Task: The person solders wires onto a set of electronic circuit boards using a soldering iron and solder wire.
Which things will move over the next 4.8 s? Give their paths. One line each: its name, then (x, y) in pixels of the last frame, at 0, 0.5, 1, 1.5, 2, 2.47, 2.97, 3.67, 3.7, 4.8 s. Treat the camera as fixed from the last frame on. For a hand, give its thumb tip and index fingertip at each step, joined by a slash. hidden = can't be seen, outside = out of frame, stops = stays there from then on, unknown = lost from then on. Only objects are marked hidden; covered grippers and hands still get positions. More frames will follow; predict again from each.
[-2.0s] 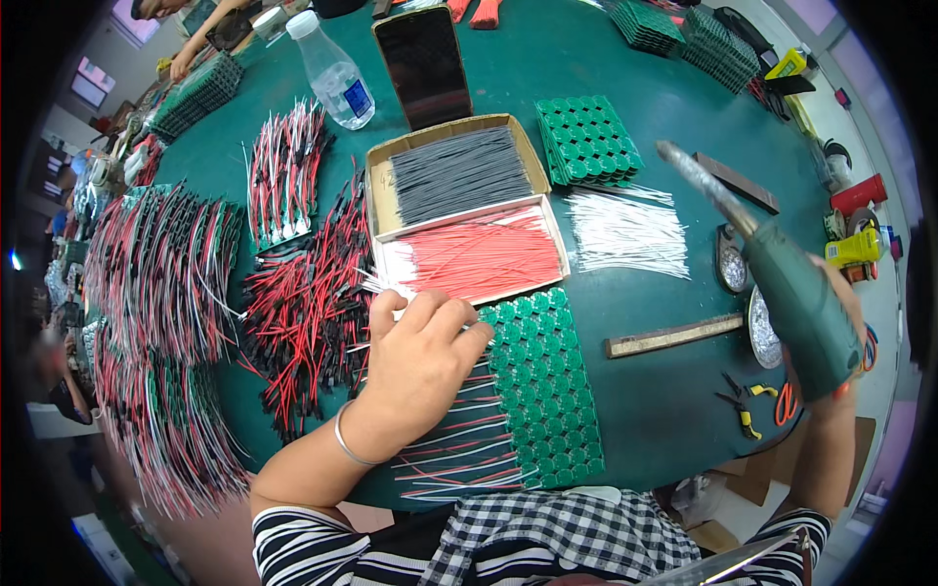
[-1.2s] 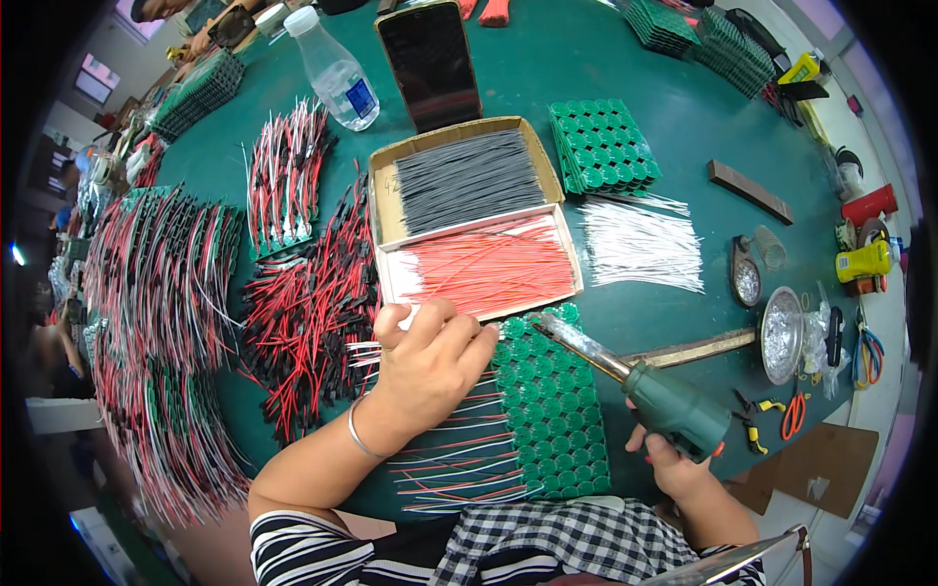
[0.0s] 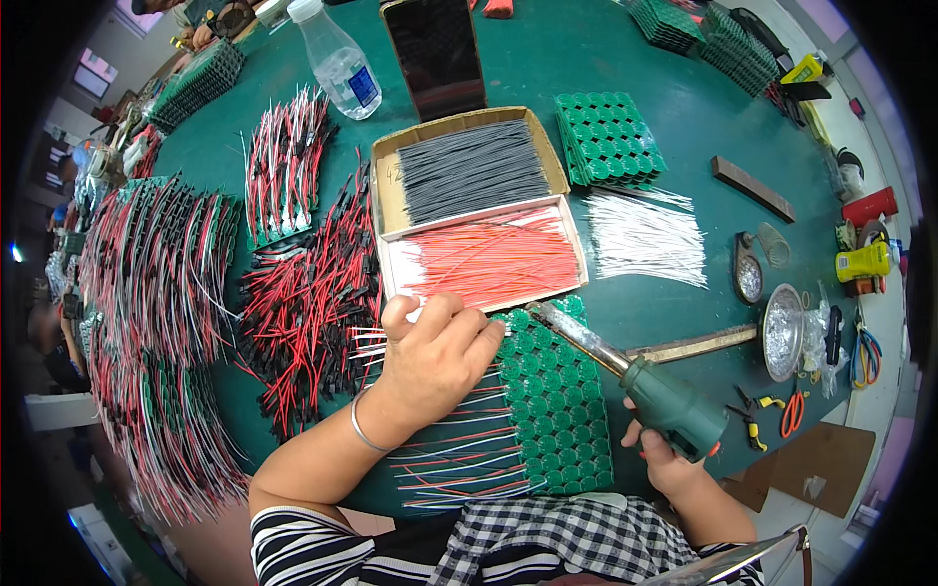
green soldering gun: (661, 398) (656, 414) (646, 418) (672, 422) (656, 439) (650, 440) (668, 443) (659, 458) (659, 460) (669, 467)
bunch of white wires: (374, 343) (376, 358) (378, 360) (376, 361) (383, 387) (383, 388) (381, 391) (382, 412) (385, 412) (391, 405)
left hand: (484, 341)/(494, 329) (487, 362)/(499, 348) (491, 362)/(502, 348) (489, 362)/(499, 349) (496, 382)/(503, 370) (497, 381)/(505, 367) (491, 381)/(501, 367) (484, 406)/(491, 400) (498, 408)/(505, 401) (503, 399)/(510, 390)
right hand: (625, 442)/(634, 396) (632, 452)/(637, 408) (619, 453)/(623, 424) (640, 465)/(646, 412) (629, 476)/(630, 436) (622, 473)/(629, 437) (641, 471)/(636, 445) (631, 487)/(631, 453) (628, 492)/(628, 453) (632, 489)/(632, 472)

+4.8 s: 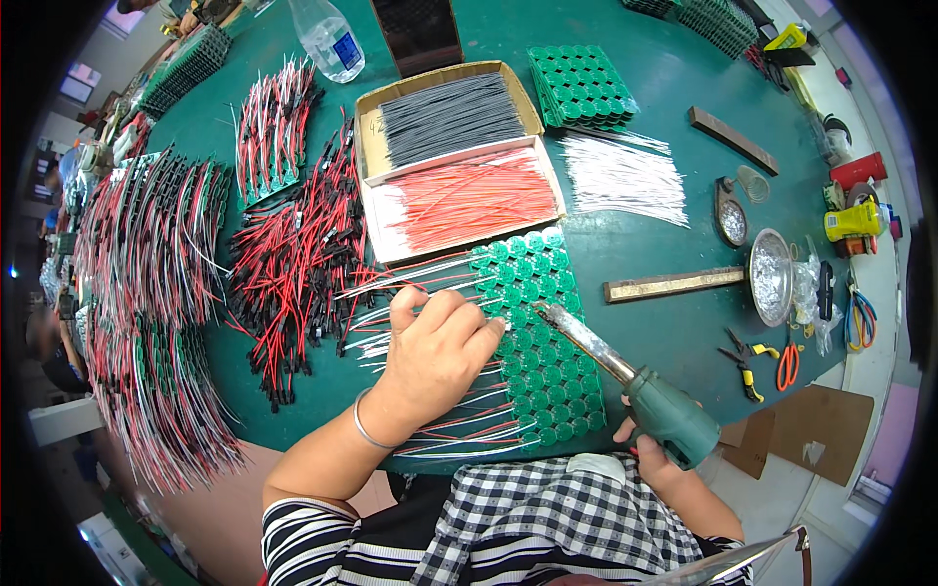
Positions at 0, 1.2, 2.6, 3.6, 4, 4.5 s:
green soldering gun: (663, 409) (643, 424) (638, 436) (650, 458) (638, 454) (657, 463)
bunch of white wires: (375, 347) (383, 361) (388, 393) (395, 403) stops
left hand: (487, 339)/(493, 329) (489, 361)/(495, 351) (496, 377)/(505, 369) (499, 397)/(511, 387) stops
right hand: (626, 433)/(624, 415) (616, 444)/(618, 421) (619, 457)/(619, 439) (621, 476)/(618, 459) (618, 471)/(614, 459) (626, 478)/(624, 460)

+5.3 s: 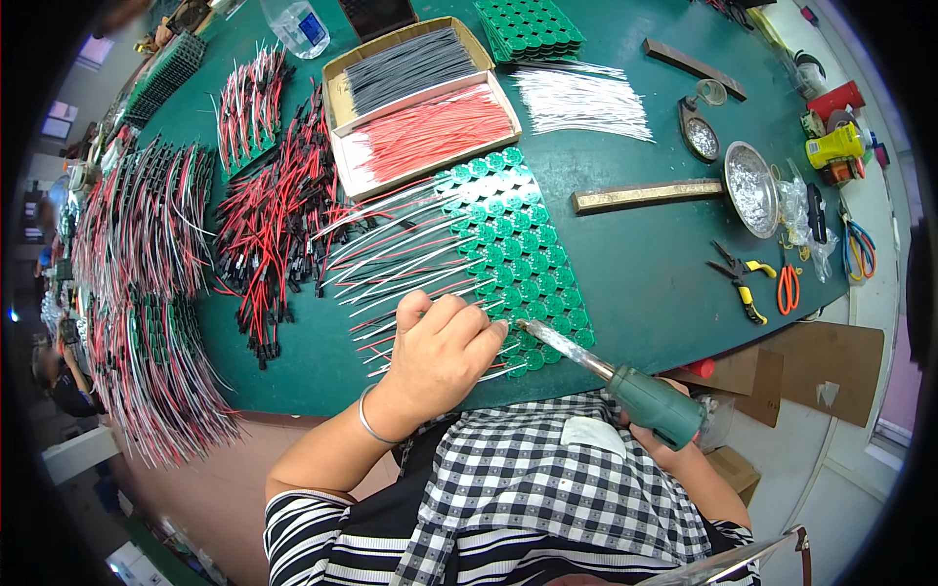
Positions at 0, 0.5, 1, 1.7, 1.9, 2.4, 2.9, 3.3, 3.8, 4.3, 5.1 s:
green soldering gun: (646, 398) (667, 398) (721, 288) (709, 279) (709, 273) (718, 267) (720, 254) (723, 260) (714, 256) (750, 195) (633, 261)
green circuit board panel: (511, 256) (511, 256) (511, 256) (520, 261) stops
red and black connector wires: hidden hidden hidden hidden hidden hidden hidden (207, 191) (267, 264) (357, 215) (356, 207)
left hand: (487, 340)/(497, 331) (487, 338)/(497, 331) (502, 280)/(511, 246) unknown
right hand: (621, 427)/(617, 404) (630, 419)/(625, 393) (706, 329)/(699, 287) (696, 311)/(686, 274) (695, 307)/(685, 270) (704, 300)/(694, 267) (707, 282)/(690, 254) (710, 290)/(697, 259) (707, 290)/(687, 267) (747, 247)/(742, 195) (610, 301)/(597, 279)

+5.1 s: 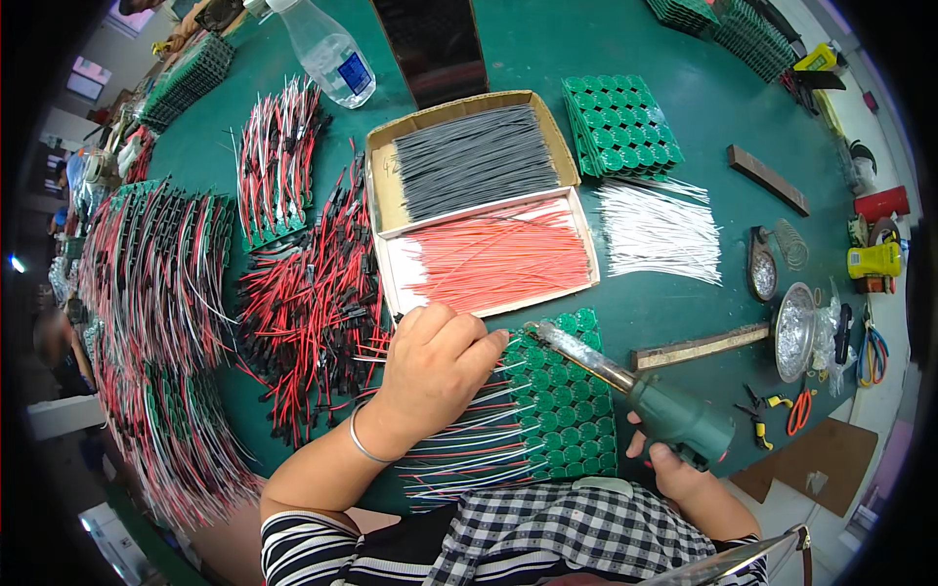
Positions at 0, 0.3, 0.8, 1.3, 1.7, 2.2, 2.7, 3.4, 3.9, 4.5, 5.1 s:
green soldering gun: (670, 412) (658, 412) (655, 412) (668, 409) (656, 409) (692, 403) (689, 424) (656, 436) (663, 434) stops
red and black connector wires: (402, 321) (402, 322) (403, 320) (400, 317) (401, 319) (402, 319) (499, 334) stops
left hand: (482, 358)/(500, 342) (486, 360)/(503, 341) (487, 356)/(503, 338) (485, 357)/(503, 337) (485, 352)/(499, 334) (487, 352)/(500, 335) (488, 368)/(506, 349) (495, 377)/(509, 361) stops
right hand: (640, 448)/(633, 422) (631, 449)/(628, 428) (627, 449)/(626, 426) (640, 447)/(634, 418) (628, 449)/(629, 418) (662, 437)/(658, 407) (661, 458)/(658, 424) (626, 470)/(627, 448) (631, 464)/(630, 444) (630, 468)/(628, 444) (637, 461)/(640, 428)

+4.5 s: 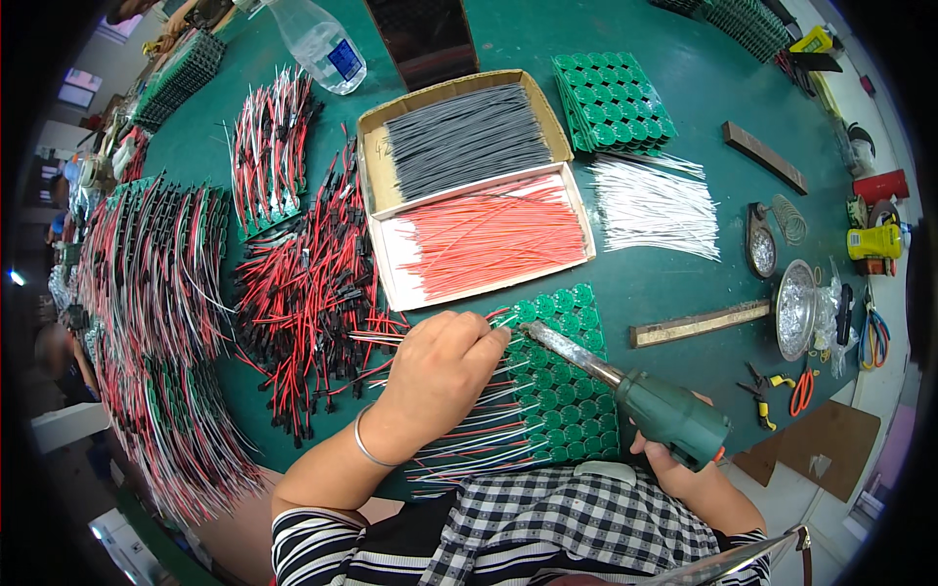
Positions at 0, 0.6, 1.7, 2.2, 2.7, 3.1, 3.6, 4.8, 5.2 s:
green soldering gun: (660, 410) (665, 409) (729, 377) (734, 373) (731, 363) (727, 363) (710, 377) (669, 442) (659, 440)
red and black connector wires: (495, 315) (499, 314) (446, 324) stops
red and black connector wires: hidden hidden (296, 290) (152, 290) (241, 267) (257, 319) (350, 305) (421, 330) (419, 333)
left hand: (487, 350)/(500, 336) (493, 350)/(504, 335) (290, 298)/(292, 293) (153, 294)/(144, 276) (231, 268)/(229, 256) (255, 326)/(252, 310) (322, 321)/(338, 296) (498, 372)/(509, 364) (497, 375)/(509, 366)
right hand: (633, 449)/(631, 425) (640, 442)/(643, 408) (709, 419)/(705, 379) (712, 415)/(709, 377) (716, 405)/(707, 367) (710, 409)/(706, 364) (689, 422)/(686, 380) (635, 469)/(631, 456) (630, 465)/(628, 451)

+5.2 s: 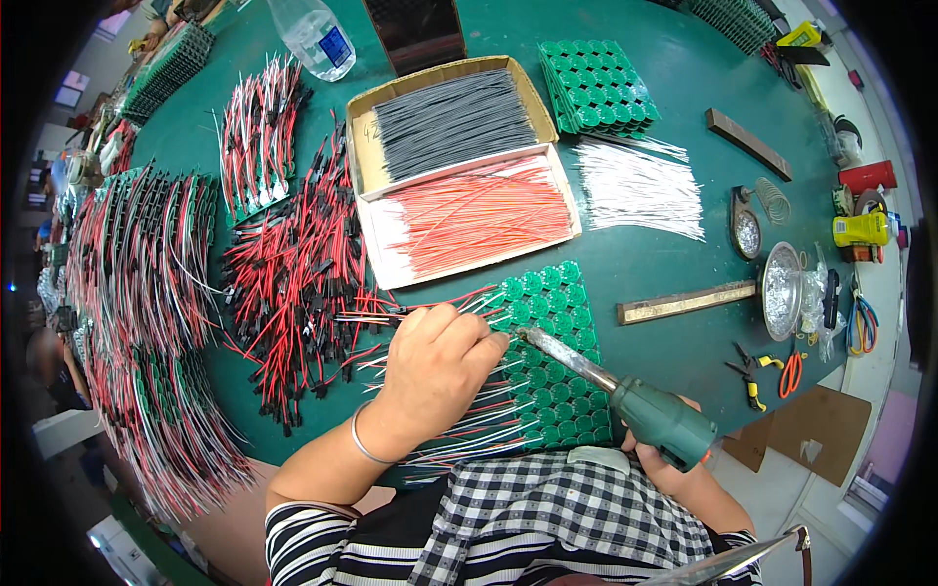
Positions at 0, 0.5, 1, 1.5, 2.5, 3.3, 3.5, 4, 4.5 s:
green soldering gun: (652, 415) (665, 411) (653, 412) (665, 408) (663, 434) (648, 428) (647, 427) (658, 427) (648, 424)
red and black connector wires: (407, 312) (406, 312) (405, 311) (404, 312) (508, 357) stops
right hand: (624, 441)/(621, 427) (626, 439)/(623, 424) (624, 444)/(623, 425) (627, 443)/(625, 420) (631, 459)/(630, 439) (627, 451)/(625, 437) (628, 447)/(628, 436) (626, 455)/(625, 433) (622, 456)/(621, 435)

